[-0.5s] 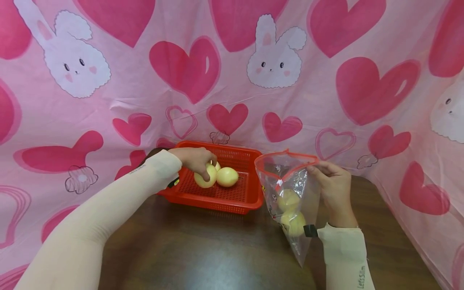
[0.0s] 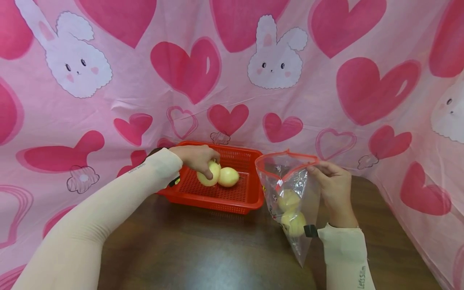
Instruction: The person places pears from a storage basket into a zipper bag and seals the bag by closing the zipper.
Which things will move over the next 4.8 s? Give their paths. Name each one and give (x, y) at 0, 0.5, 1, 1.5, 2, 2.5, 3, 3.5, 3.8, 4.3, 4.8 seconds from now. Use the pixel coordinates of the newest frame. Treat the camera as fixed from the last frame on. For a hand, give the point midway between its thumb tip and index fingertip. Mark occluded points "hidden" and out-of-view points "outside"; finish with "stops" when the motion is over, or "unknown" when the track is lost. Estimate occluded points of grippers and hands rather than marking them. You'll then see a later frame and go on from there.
yellow pear: (209, 173) (214, 170) (217, 166) (229, 161) (237, 157) (247, 156) (257, 153) (270, 153) (274, 155) (280, 163) (280, 168)
left hand: (215, 173) (218, 170) (222, 168) (232, 162) (242, 157) (251, 156) (262, 153) (273, 152) (279, 155) (285, 164) (286, 171)

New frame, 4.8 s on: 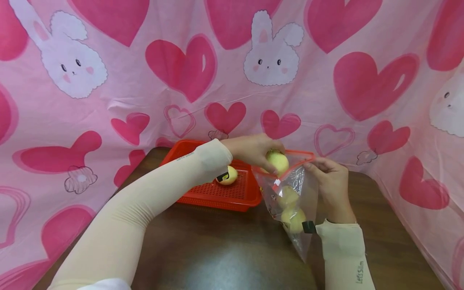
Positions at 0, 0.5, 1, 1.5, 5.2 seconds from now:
yellow pear: (276, 164) (274, 170) (276, 177) (278, 191) hidden
left hand: (282, 167) (280, 173) (285, 177) (289, 189) unknown
right hand: (308, 162) (306, 163) (306, 162) (304, 163) (296, 168)

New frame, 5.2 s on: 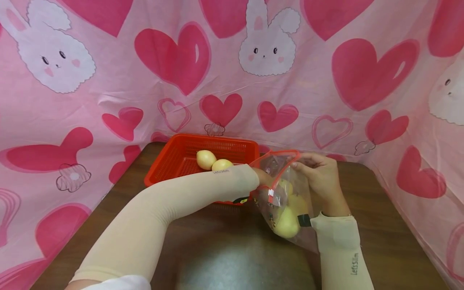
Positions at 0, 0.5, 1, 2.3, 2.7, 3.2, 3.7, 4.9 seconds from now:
right hand: (294, 162) (292, 161) (293, 162) (305, 158) (306, 158) stops

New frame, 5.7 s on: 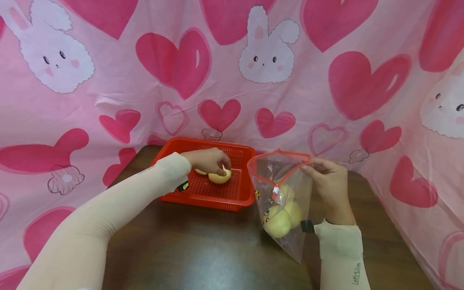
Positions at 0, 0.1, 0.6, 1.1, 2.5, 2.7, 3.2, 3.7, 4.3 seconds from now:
left hand: (227, 175) (228, 175) (229, 177) (232, 176) (237, 179) (239, 181) (236, 177) (230, 174) (230, 176)

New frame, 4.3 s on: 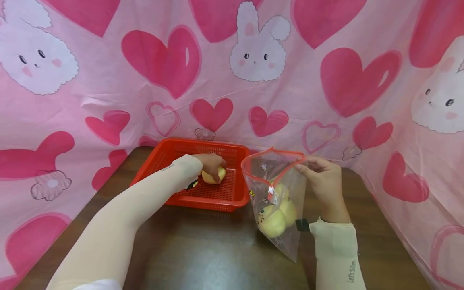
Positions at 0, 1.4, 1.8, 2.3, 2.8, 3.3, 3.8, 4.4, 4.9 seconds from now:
yellow pear: (213, 175) (213, 175) (212, 177) (213, 174) (213, 171) (213, 169) (213, 166) (218, 161) (222, 158)
left hand: (223, 177) (221, 177) (220, 178) (221, 175) (220, 173) (219, 171) (220, 168) (224, 165) (229, 161)

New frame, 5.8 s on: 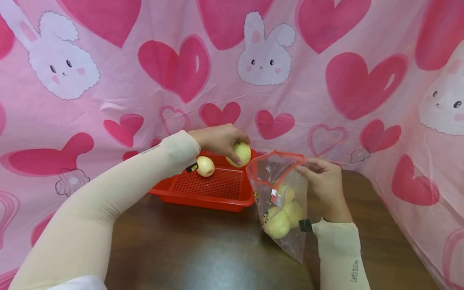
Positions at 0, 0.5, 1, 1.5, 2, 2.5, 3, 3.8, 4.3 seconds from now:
yellow pear: (240, 154) (250, 151) (256, 152) (264, 159) (268, 165) (270, 167) (272, 170) (277, 175) (280, 178)
left hand: (245, 156) (254, 154) (262, 153) (270, 162) (272, 168) (274, 170) (276, 173) (282, 179) (288, 182)

